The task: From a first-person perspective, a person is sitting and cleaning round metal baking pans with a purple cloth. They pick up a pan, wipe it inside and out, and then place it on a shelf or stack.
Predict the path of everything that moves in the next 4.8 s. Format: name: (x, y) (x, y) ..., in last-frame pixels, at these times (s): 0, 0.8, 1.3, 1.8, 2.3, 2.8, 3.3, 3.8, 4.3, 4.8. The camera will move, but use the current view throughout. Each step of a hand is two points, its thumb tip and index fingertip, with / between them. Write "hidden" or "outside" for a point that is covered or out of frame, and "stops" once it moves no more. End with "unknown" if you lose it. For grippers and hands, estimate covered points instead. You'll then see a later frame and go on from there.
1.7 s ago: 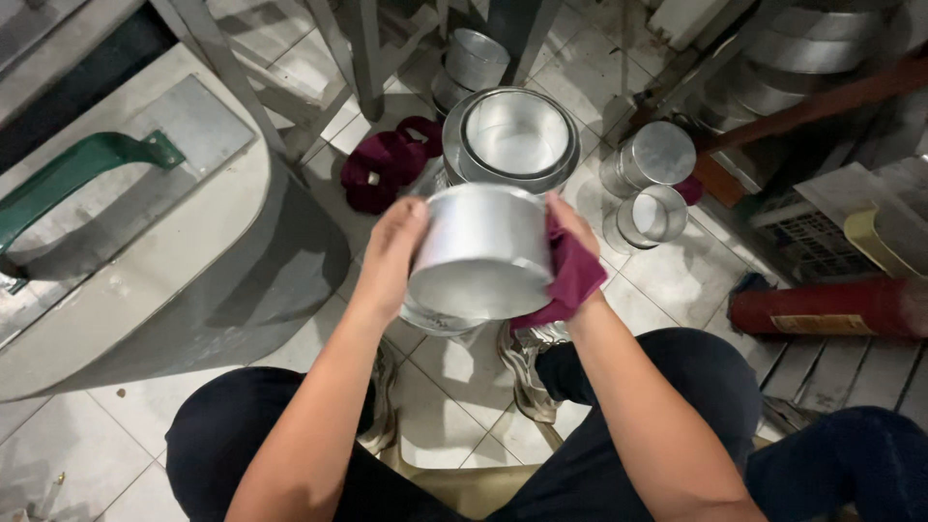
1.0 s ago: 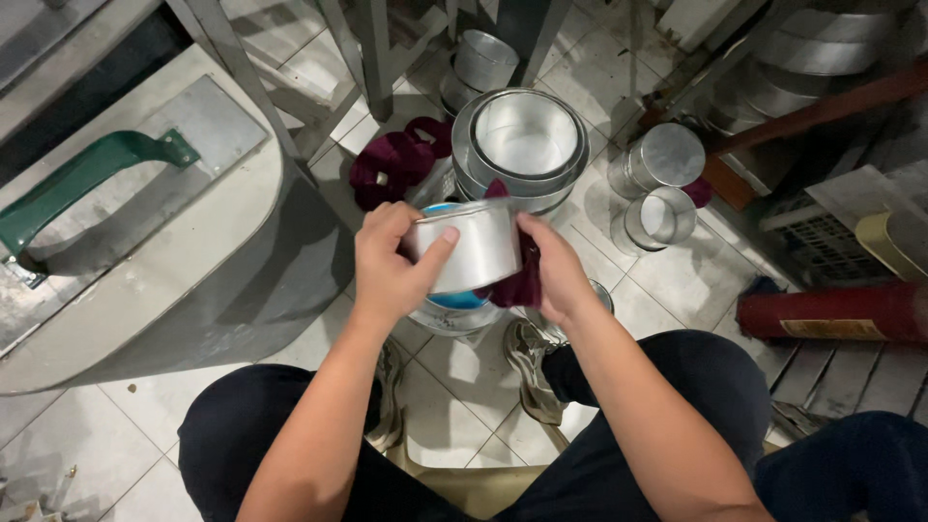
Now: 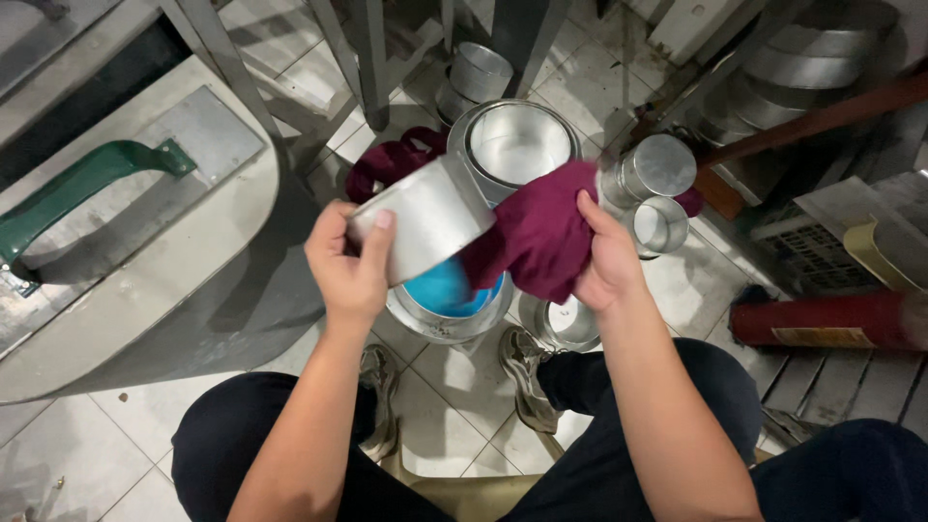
small round silver baking pan: (420, 220) (437, 241) (435, 245) (435, 233) (424, 217) (415, 212) (530, 238) (684, 231) (638, 313) (595, 316)
purple cloth: (539, 232) (473, 236) (487, 217) (474, 226) (490, 219) (483, 225) (613, 199) (756, 312) (646, 378) (598, 372)
left hand: (381, 219)/(372, 236) (406, 221)/(404, 267) (419, 227)/(411, 280) (390, 226)/(404, 270) (385, 223)/(414, 236) (373, 231)/(397, 233) (532, 320)/(495, 319) (628, 274)/(639, 300) (623, 313)/(626, 308) (602, 316)/(604, 312)
right hand: (586, 196)/(559, 197) (470, 288)/(469, 243) (480, 271)/(477, 224) (460, 302)/(447, 257) (450, 301)/(431, 259) (447, 314)/(432, 263) (625, 213)/(604, 201) (747, 269)/(745, 243) (658, 345)/(662, 339) (604, 342)/(610, 338)

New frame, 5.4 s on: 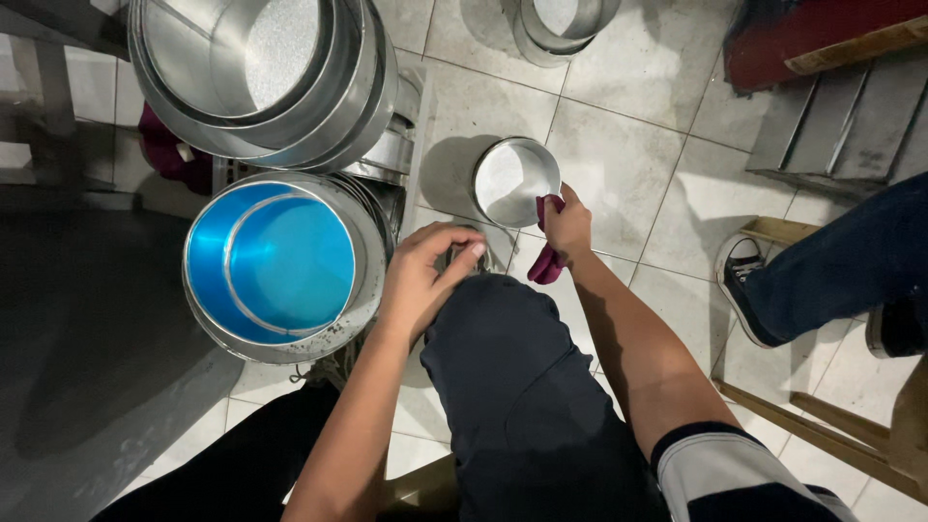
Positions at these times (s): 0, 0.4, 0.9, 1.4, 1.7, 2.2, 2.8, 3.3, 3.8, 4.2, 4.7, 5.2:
small round silver baking pan: (516, 181) (514, 183) (511, 180) (570, 127) (574, 115) (577, 100) (529, 97) (489, 151) stops
purple cloth: (548, 242) (550, 241) (542, 238) (571, 208) (584, 196) (574, 183) (548, 185) (556, 194) (602, 248) (553, 372) (97, 311) outside
round metal pan with blue interior: (273, 262) (273, 262) (273, 262) (273, 262) (273, 262) (273, 262) (273, 262) (273, 262) (278, 256) (248, 241) (157, 339) (72, 363)
left hand: (486, 254)/(485, 245) (480, 252)/(481, 246) (479, 249)/(481, 242) (482, 252)/(482, 245) (487, 249)/(487, 245) (492, 246)/(494, 241) (498, 243)/(500, 238) (494, 240)/(497, 237) (374, 297)/(349, 283) (316, 314)/(317, 310) (57, 486)/(131, 408) outside/(68, 500)
right hand: (545, 206)/(556, 190) (548, 207)/(561, 192) (548, 206)/(557, 197) (601, 167)/(603, 165) (607, 150)/(613, 149) (604, 155)/(600, 160) (553, 136)/(564, 134) (579, 153)/(577, 161) (659, 228)/(620, 206) (796, 439)/(647, 290) (142, 402)/(189, 321) outside

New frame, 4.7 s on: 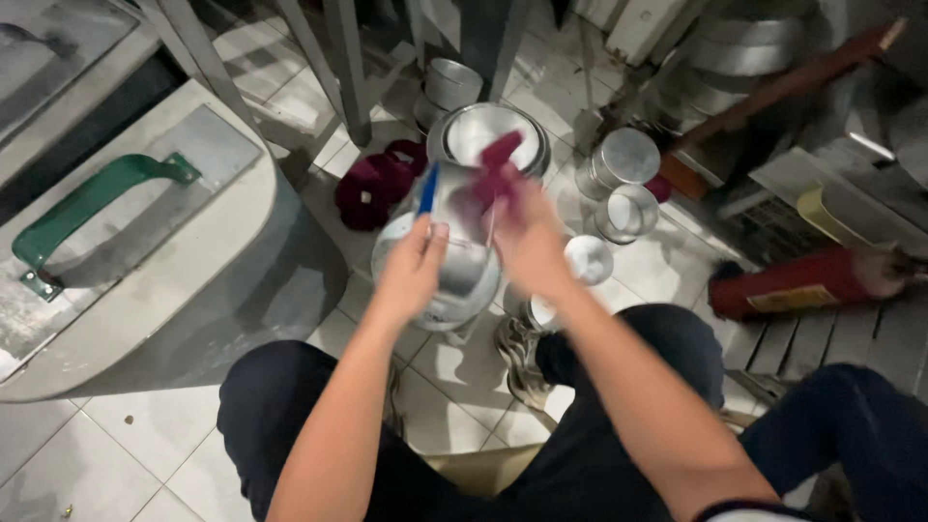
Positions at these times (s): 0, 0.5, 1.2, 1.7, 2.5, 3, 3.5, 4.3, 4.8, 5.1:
purple cloth: (496, 177) (471, 163) (479, 253) (457, 260) (478, 242) (470, 238) (488, 216) (483, 233) (481, 227) (497, 225)
round metal pan with blue interior: (457, 218) (437, 198) (453, 197) (433, 204) (441, 213) (443, 203) (454, 211) (459, 224) (471, 242) (473, 233)
left hand: (440, 228)/(449, 230) (431, 204)/(421, 244) (392, 210)/(413, 220) (363, 208)/(393, 225) (382, 221)/(408, 235) (380, 204)/(410, 221) (387, 198)/(423, 215) (415, 230)/(431, 258) (464, 256)/(455, 266) (446, 233)/(441, 276)
right hand: (491, 214)/(495, 208) (459, 183)/(463, 164) (464, 303)/(460, 249) (459, 324)/(446, 248) (460, 290)/(456, 232) (456, 294)/(457, 236) (468, 266)/(468, 214) (458, 295)/(453, 237) (468, 266)/(454, 231) (514, 214)/(507, 196)

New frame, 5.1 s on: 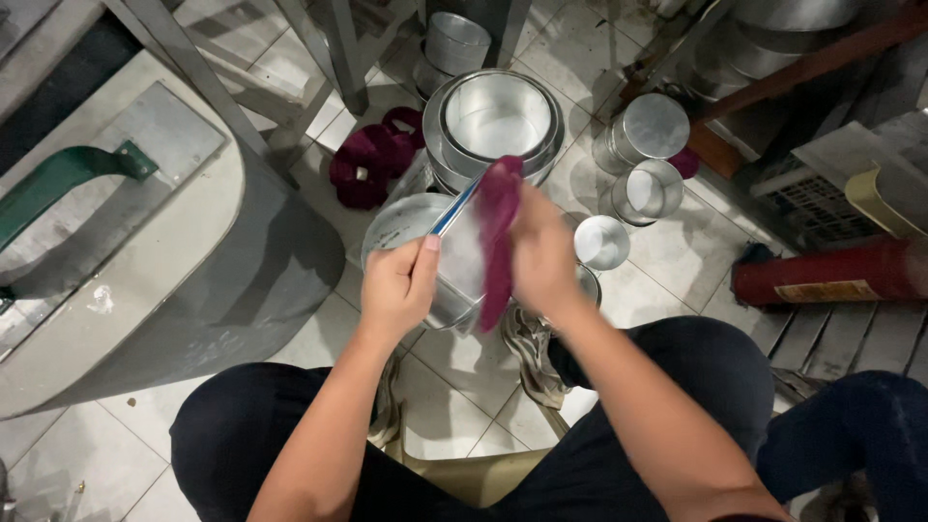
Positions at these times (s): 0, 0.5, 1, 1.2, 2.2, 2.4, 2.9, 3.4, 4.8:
purple cloth: (497, 232) (529, 241) (569, 248) (558, 247) (439, 248) (522, 196) (495, 220) (479, 225) (480, 224)
round metal pan with blue interior: (467, 246) (462, 261) (473, 264) (473, 262) (435, 233) (440, 228) (440, 243) (440, 251) (443, 210)
left hand: (436, 247)/(431, 294) (412, 260)/(389, 304) (398, 265)/(388, 269) (416, 247)/(417, 244) (364, 223)/(385, 275) (364, 229)/(384, 276) (364, 227)/(382, 276) (382, 228)/(400, 268) (385, 248)/(416, 250)
right hand: (517, 220)/(509, 197) (526, 212)/(507, 219) (530, 198)/(523, 204) (549, 189)/(548, 216) (452, 306)/(437, 250) (516, 223)/(527, 189) (507, 239)/(506, 180) (463, 291)/(453, 241) (433, 308)/(418, 258)

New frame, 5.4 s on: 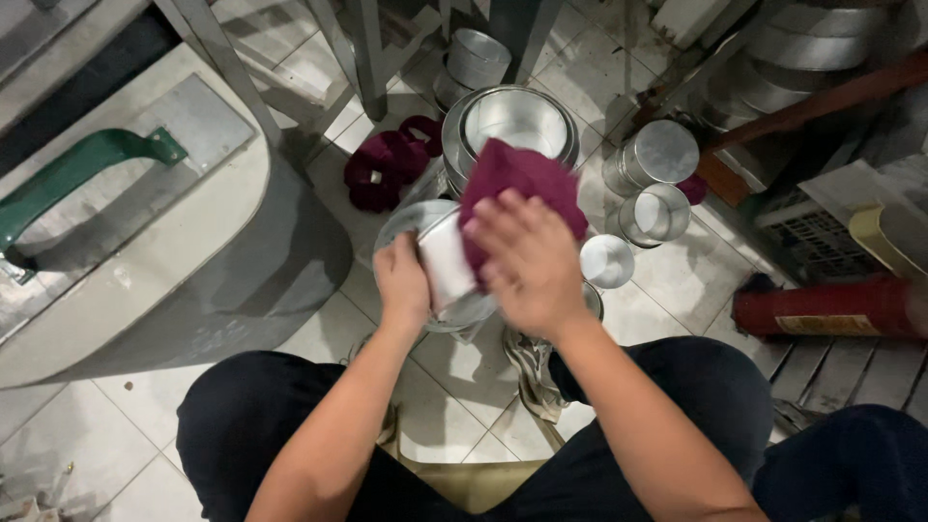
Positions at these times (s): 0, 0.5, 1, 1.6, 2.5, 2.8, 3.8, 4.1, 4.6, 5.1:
purple cloth: (519, 200) (547, 211) (548, 283) (535, 240) (500, 192) (496, 309) (469, 392) (498, 395) (507, 373) (564, 402)
round metal pan with blue interior: (457, 254) (463, 235) (477, 239) (475, 255) (459, 209) (453, 322) (437, 390) (447, 376) (451, 363) (458, 394)
left hand: (411, 243)/(426, 270) (390, 234)/(397, 246) (376, 234)/(387, 248) (428, 218)/(427, 257) (435, 206)/(434, 261) (428, 306)/(428, 339) (406, 365)/(412, 394) (393, 360)/(409, 380) (378, 364)/(389, 379) (349, 374)/(390, 359)
right hand: (498, 266)/(478, 235) (555, 247)/(540, 216) (561, 209)/(533, 207) (543, 237)/(533, 217) (485, 253)/(485, 216) (484, 360)/(479, 306) (438, 443)/(436, 402) (496, 379)/(491, 341) (519, 330)/(497, 324) (534, 389)/(519, 366)

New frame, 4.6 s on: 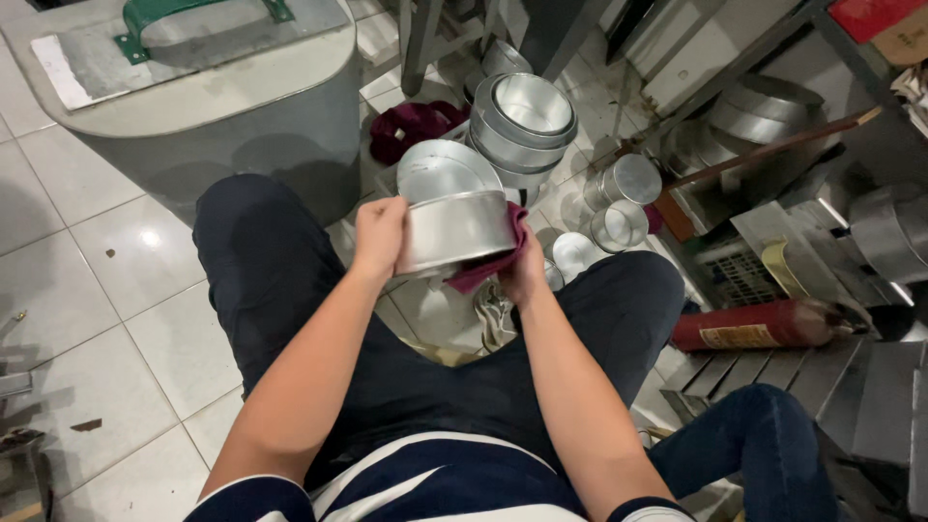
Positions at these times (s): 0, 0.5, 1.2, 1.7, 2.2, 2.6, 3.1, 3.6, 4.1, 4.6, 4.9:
purple cloth: (496, 258) (547, 248) (488, 250) (510, 231) (508, 233) (501, 228) (505, 254) (500, 244) (495, 226) (503, 222) (496, 203)
round metal pan with blue interior: (457, 232) (469, 226) (455, 205) (443, 188) (442, 189) (443, 198) (445, 204) (453, 209) (456, 196) stops
left hand: (401, 213)/(407, 226) (399, 175)/(421, 193) (442, 211)/(382, 196) (452, 228)/(386, 173) (451, 227)/(386, 174) (451, 230)/(391, 177) (451, 236)/(400, 181) (460, 242)/(416, 180) (459, 229)/(413, 172) (466, 238)/(424, 178) (461, 232)/(415, 177)
right hand: (515, 219)/(497, 217) (528, 228)/(518, 220) (483, 240)/(493, 248) (586, 212)/(542, 210) (544, 208)/(538, 205) (508, 222)/(514, 222) (509, 224)/(516, 233) (517, 205)/(515, 209) (533, 218)/(553, 204) (526, 218)/(542, 189) (528, 214)/(550, 179)

